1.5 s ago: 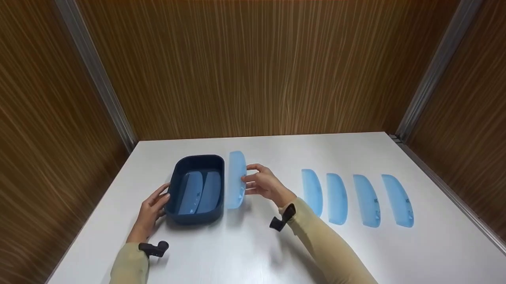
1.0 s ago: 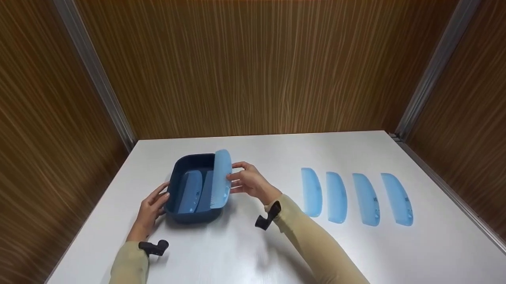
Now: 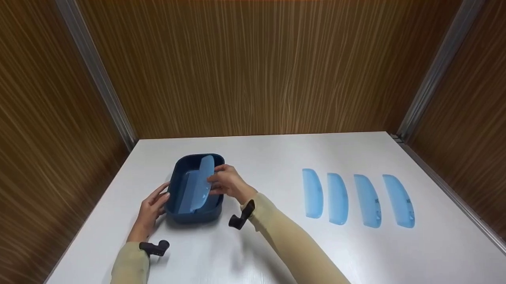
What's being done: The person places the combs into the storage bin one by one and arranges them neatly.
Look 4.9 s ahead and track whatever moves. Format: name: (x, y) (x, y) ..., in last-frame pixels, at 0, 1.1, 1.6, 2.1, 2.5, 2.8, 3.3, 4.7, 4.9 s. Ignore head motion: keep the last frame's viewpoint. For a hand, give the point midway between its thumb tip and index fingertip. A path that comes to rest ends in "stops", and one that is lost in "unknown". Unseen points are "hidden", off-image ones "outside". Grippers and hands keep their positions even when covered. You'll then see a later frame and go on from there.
translucent blue comb: (202, 183) (191, 190) stops
right hand: (215, 173) (203, 178) (205, 175) (212, 172) (217, 174) (222, 175) (229, 177) (257, 180) (260, 182)

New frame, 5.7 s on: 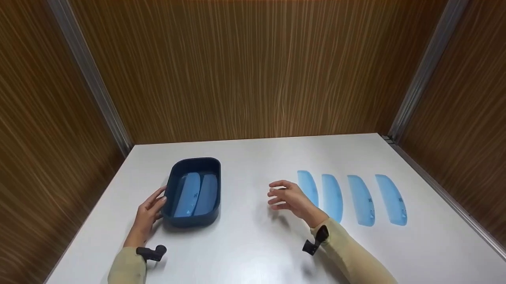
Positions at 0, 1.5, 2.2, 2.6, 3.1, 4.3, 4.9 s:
translucent blue comb: (308, 190) (308, 190) (308, 190) (308, 193) (306, 193) (285, 180) (271, 181)
right hand: (274, 186) (311, 178) (312, 185) (312, 188) (315, 183) (294, 174) (280, 174)

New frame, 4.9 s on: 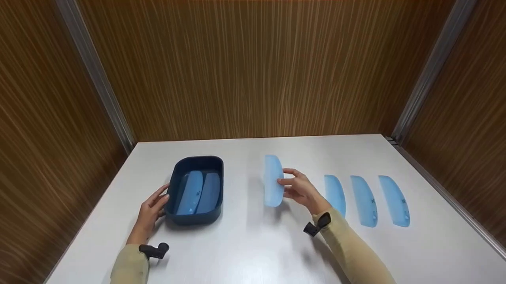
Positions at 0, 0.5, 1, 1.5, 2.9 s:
translucent blue comb: (274, 181) (261, 182) (248, 181) (236, 182) (210, 188)
right hand: (283, 174) (271, 174) (257, 173) (245, 173) (221, 174)

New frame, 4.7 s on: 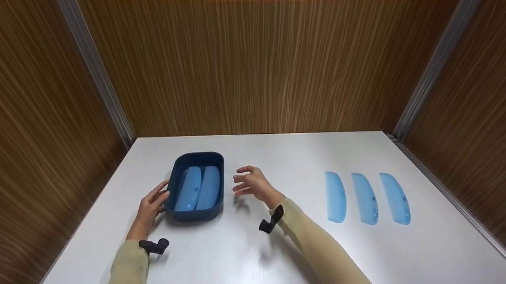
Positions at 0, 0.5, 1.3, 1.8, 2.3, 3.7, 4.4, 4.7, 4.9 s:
right hand: (240, 173) (249, 173) (273, 170) (283, 171) (293, 170) (334, 172) (339, 184) (339, 187) (339, 188)

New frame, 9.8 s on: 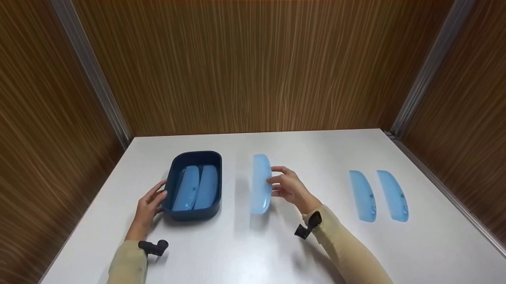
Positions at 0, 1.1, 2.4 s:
translucent blue comb: (261, 184) (238, 180) (209, 180)
right hand: (272, 173) (250, 169) (221, 167)

